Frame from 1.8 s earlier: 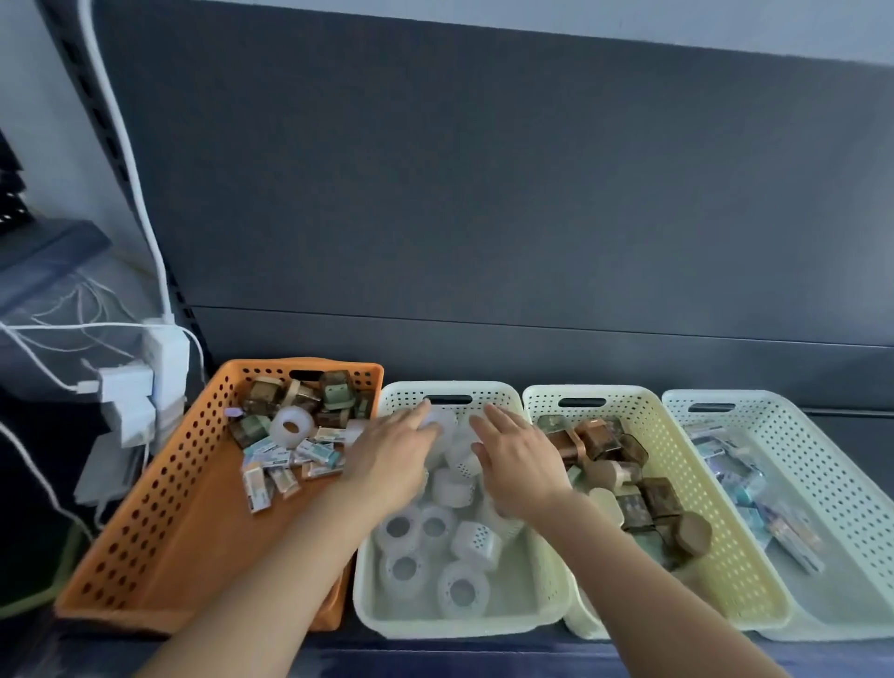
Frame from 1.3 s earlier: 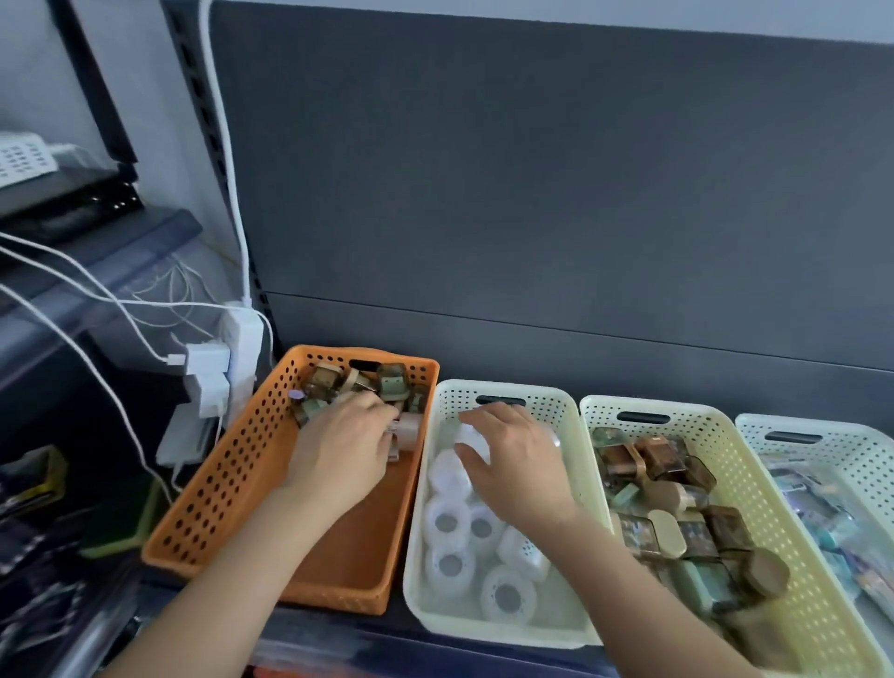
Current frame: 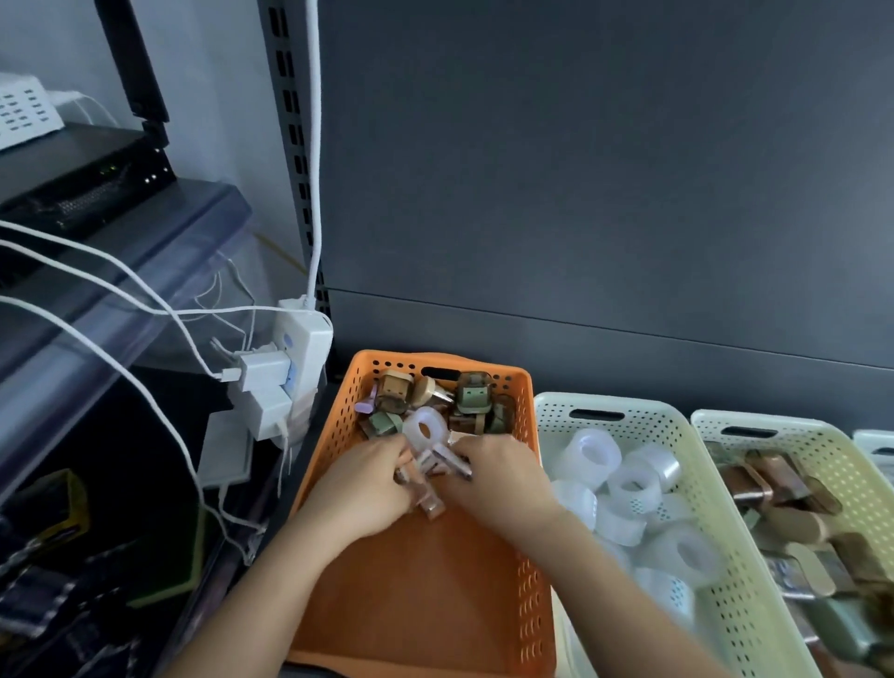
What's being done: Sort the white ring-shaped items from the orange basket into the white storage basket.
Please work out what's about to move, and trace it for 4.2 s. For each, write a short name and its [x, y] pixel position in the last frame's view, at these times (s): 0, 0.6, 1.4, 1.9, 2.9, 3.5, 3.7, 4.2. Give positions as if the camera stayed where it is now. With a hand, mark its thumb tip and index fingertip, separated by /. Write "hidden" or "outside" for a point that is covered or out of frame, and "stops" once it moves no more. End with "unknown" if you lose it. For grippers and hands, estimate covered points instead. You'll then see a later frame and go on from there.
bunch of small wrapped erasers: [420, 488] [789, 493] outside hidden hidden hidden hidden hidden
bunch of small wrapped erasers: [451, 459] [854, 486] outside hidden hidden hidden hidden hidden
bunch of small wrapped erasers: hidden [474, 495] [474, 495] [474, 495] [412, 481] [426, 426] [512, 420] outside
bunch of small wrapped erasers: hidden [487, 512] [487, 512] [487, 512] [426, 481] [467, 430] [562, 420] outside
left hand: [423, 482]/[423, 461] [838, 513]/[808, 484] outside [648, 529]/[646, 488] [382, 454]/[392, 439] [431, 438]/[438, 439] [529, 431]/[516, 444] outside/[892, 511]
right hand: [450, 464]/[455, 469] [860, 496]/[832, 460] outside [777, 534]/[767, 487] [431, 483]/[441, 461] [462, 436]/[458, 408] [549, 423]/[542, 404] outside

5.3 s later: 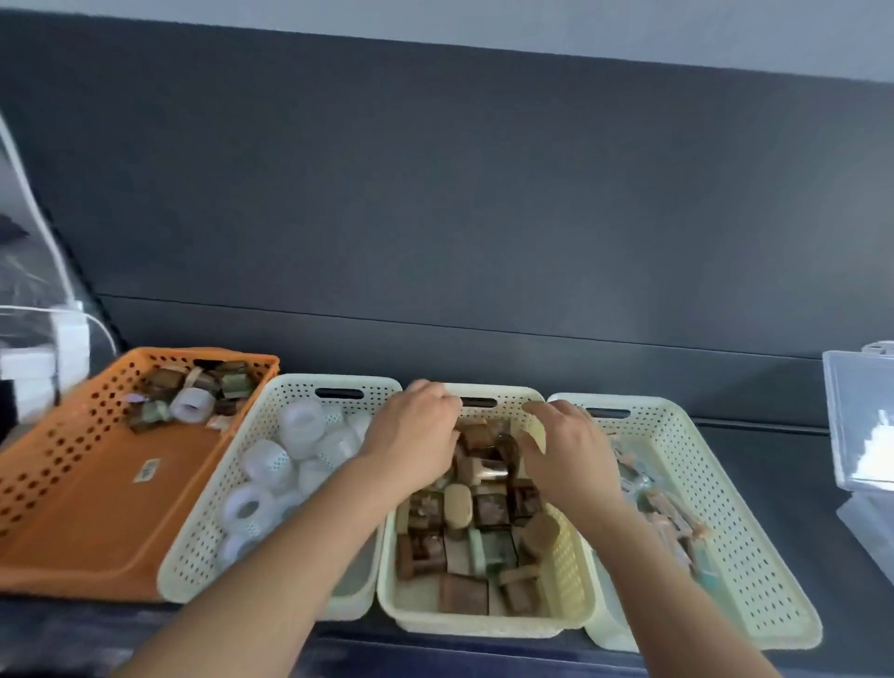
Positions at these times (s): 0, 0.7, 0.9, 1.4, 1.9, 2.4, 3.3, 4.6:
brown pencil sharpener: [166, 379] [166, 379] [170, 375] [180, 380] [271, 364] [449, 461] hidden hidden
green pencil sharpener: [235, 380] [235, 380] [233, 383] [227, 392] [319, 372] hidden hidden hidden
white tape roll: [193, 405] [193, 405] [193, 405] [193, 405] [193, 405] [193, 405] [193, 405] [189, 382]
left hand: [458, 421]/[455, 409] [133, 412]/[161, 381] [146, 404]/[170, 367] [174, 389]/[170, 364] [265, 368]/[272, 339] [460, 488]/[450, 434] [258, 412]/[272, 394] [191, 392]/[201, 365]
right hand: [523, 427]/[526, 402] [192, 409]/[204, 387] [204, 394]/[203, 367] [205, 391]/[215, 366] [293, 362]/[313, 346] [499, 460]/[490, 438] [323, 427]/[330, 403] [234, 393]/[246, 382]

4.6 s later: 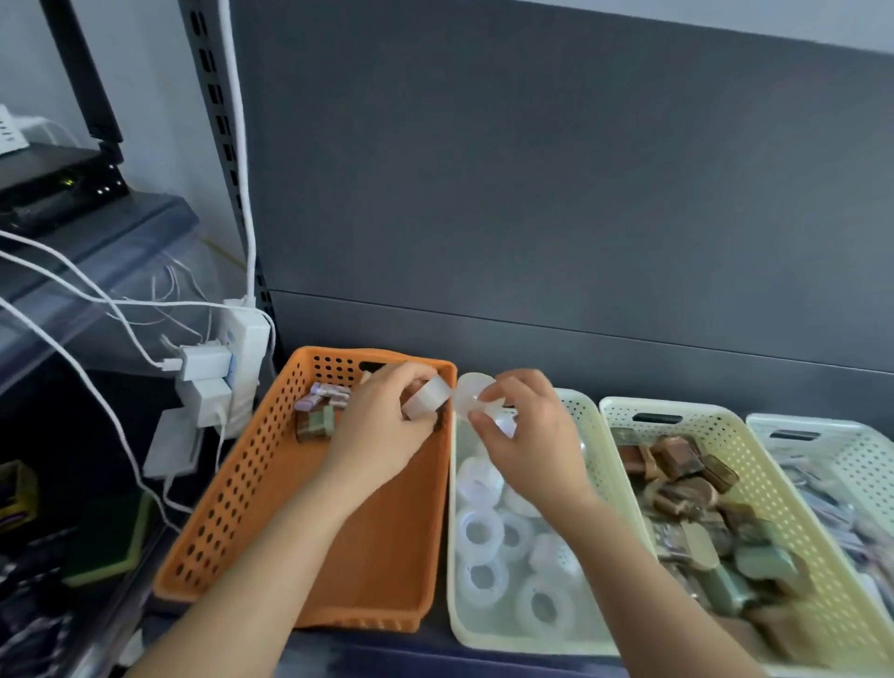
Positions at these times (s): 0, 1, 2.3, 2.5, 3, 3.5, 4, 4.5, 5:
white tape roll: [426, 397] [496, 498] hidden hidden hidden hidden hidden hidden hidden
green and brown pencil sharpener: [316, 421] [316, 421] [351, 407] [399, 391] [668, 457] [663, 473] [659, 487] [655, 501] [655, 501]
brown pencil sharpener: [407, 411] [407, 411] [390, 403] [445, 386] [703, 469] [702, 463] hidden hidden hidden
tan-lidded brown pencil sharpener: [376, 391] [376, 391] [376, 391] [376, 391] [376, 391] [376, 391] [376, 391] [383, 392] [393, 373]
translucent green pencil sharpener: hidden [432, 416] [432, 416] [432, 416] [432, 416] [432, 416] [426, 409] [420, 401] [414, 394]
left hand: [429, 408]/[444, 381] [481, 518]/[487, 497] [363, 412]/[361, 376] [415, 404]/[407, 359] [670, 473]/[680, 416] [674, 506]/[691, 454] [487, 421]/[496, 402] [351, 402]/[390, 370] [392, 378]/[395, 353]
right hand: [475, 411]/[482, 399] [515, 539]/[517, 523] [373, 412]/[387, 390] [432, 398]/[439, 366] [698, 481]/[709, 433] [729, 504]/[737, 452] [563, 445]/[563, 414] [417, 406]/[409, 403] [408, 404]/[403, 385]

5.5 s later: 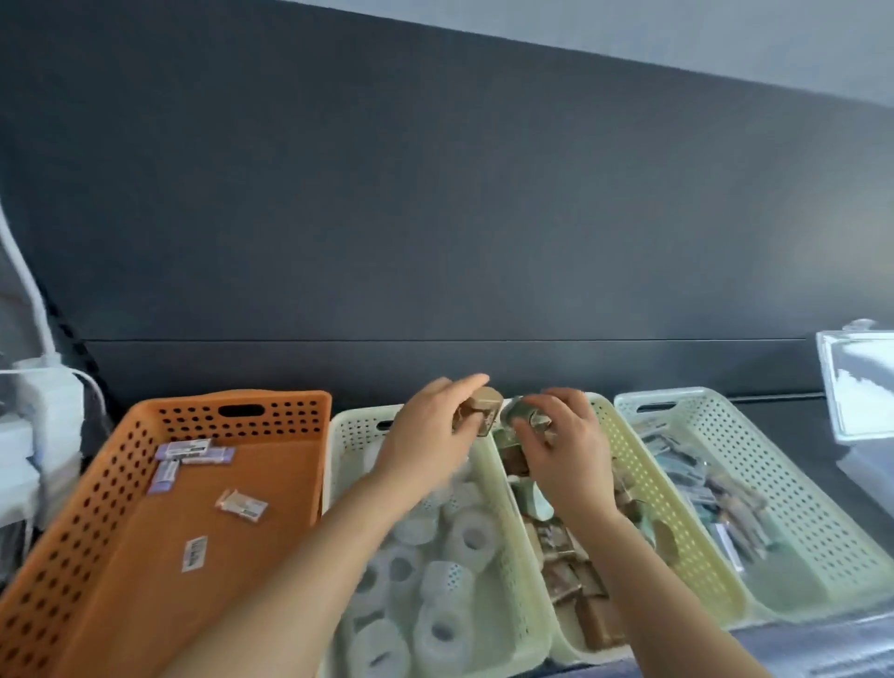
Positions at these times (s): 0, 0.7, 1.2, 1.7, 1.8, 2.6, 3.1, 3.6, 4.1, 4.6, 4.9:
tan-lidded brown pencil sharpener: [479, 407] [560, 462] hidden hidden hidden hidden hidden hidden hidden hidden hidden
translucent green pencil sharpener: [524, 415] [572, 435] [604, 447] stops
bunch of purple erasers: [173, 461] [173, 461] [173, 461] [173, 461] [173, 461] [196, 466] [209, 518] [213, 528] [207, 522] [250, 446] [415, 454]
bunch of purple and orange erasers: [242, 505] [242, 505] [242, 505] [242, 505] [242, 505] [219, 473] [238, 480] [268, 520] [244, 529] [298, 447] [478, 455]
left hand: [478, 410]/[487, 370] [541, 444]/[540, 434] [374, 448]/[382, 422] [160, 505]/[195, 445] [154, 496]/[185, 429] [180, 502]/[200, 458] [210, 505]/[200, 488] [208, 553]/[220, 499] [213, 499]/[225, 482] [259, 429]/[256, 419] [425, 439]/[422, 432]
right hand: [517, 418]/[518, 405] [599, 435]/[596, 416] [471, 452]/[473, 431] [228, 498]/[246, 467] [225, 503]/[235, 468] [231, 475]/[215, 469] [244, 475]/[228, 453] [259, 533]/[267, 488] [229, 515]/[235, 505] [290, 436]/[304, 438] [477, 452]/[504, 464]

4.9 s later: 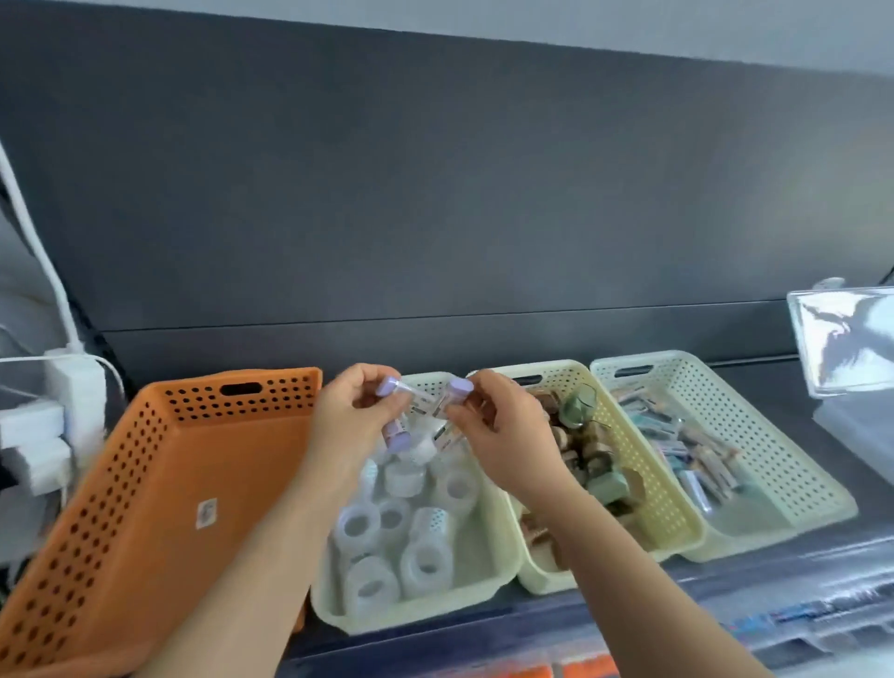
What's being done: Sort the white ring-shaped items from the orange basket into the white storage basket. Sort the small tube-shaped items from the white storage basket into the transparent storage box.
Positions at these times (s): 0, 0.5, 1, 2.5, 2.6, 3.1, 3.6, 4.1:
bunch of purple erasers: [395, 410] [678, 440] [695, 438] hidden hidden hidden hidden hidden
bunch of purple and orange erasers: [451, 408] [730, 444] [718, 459] hidden hidden hidden hidden hidden
white perforated basket: [712, 450] [712, 450] [712, 450] [824, 436] [838, 437] [881, 433] stops
orange wrapped eraser: hidden hidden hidden hidden hidden hidden [822, 455] [878, 384]
orange wrapped eraser: hidden hidden hidden hidden hidden hidden [882, 457] outside
left hand: [404, 396]/[399, 388] [685, 425]/[689, 417] [674, 424]/[686, 397] [747, 434]/[732, 407] [761, 430]/[745, 405] [800, 438]/[776, 411] [860, 469]/[827, 438] [886, 376]/[892, 369]
right hand: [450, 404]/[473, 413] [732, 438]/[764, 453] [725, 440]/[709, 424] [874, 431]/[848, 415] [889, 432]/[862, 411] outside [867, 476]/[840, 432] outside

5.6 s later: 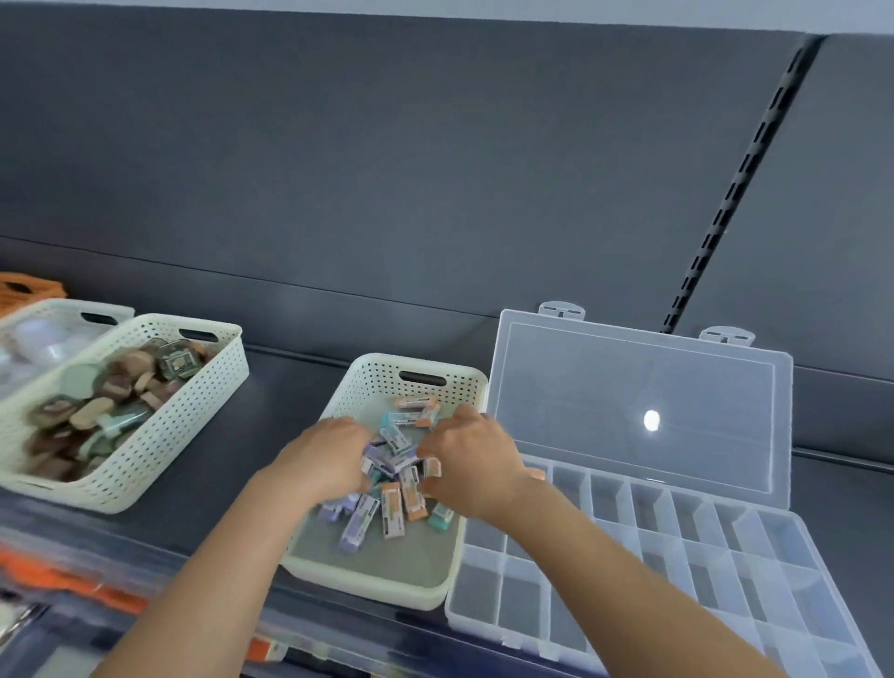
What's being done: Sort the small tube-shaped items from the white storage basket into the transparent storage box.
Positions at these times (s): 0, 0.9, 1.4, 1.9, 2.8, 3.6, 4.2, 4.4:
purple wrapped eraser: [374, 459] [471, 404] [595, 432] [583, 489] hidden [575, 496] stops
purple wrapped eraser: [405, 459] [517, 403] [634, 438] [617, 500] hidden [609, 506] stops
orange wrapped eraser: hidden hidden hidden hidden hidden [388, 505] [432, 469] [507, 422]
orange wrapped eraser: hidden hidden hidden hidden hidden [404, 498] [486, 398] [554, 408]
left hand: [369, 475]/[370, 448] [461, 394]/[478, 397] [627, 433]/[630, 424] [585, 467]/[592, 468] [505, 424]/[514, 415] [390, 514]/[388, 482] [431, 479]/[450, 451] [510, 416]/[523, 396]
right hand: [423, 468]/[422, 448] [522, 401]/[526, 396] [620, 429]/[629, 429] [615, 479]/[612, 475] [552, 451]/[547, 438] [414, 509]/[407, 465] [484, 404]/[477, 391] [559, 414]/[562, 399]

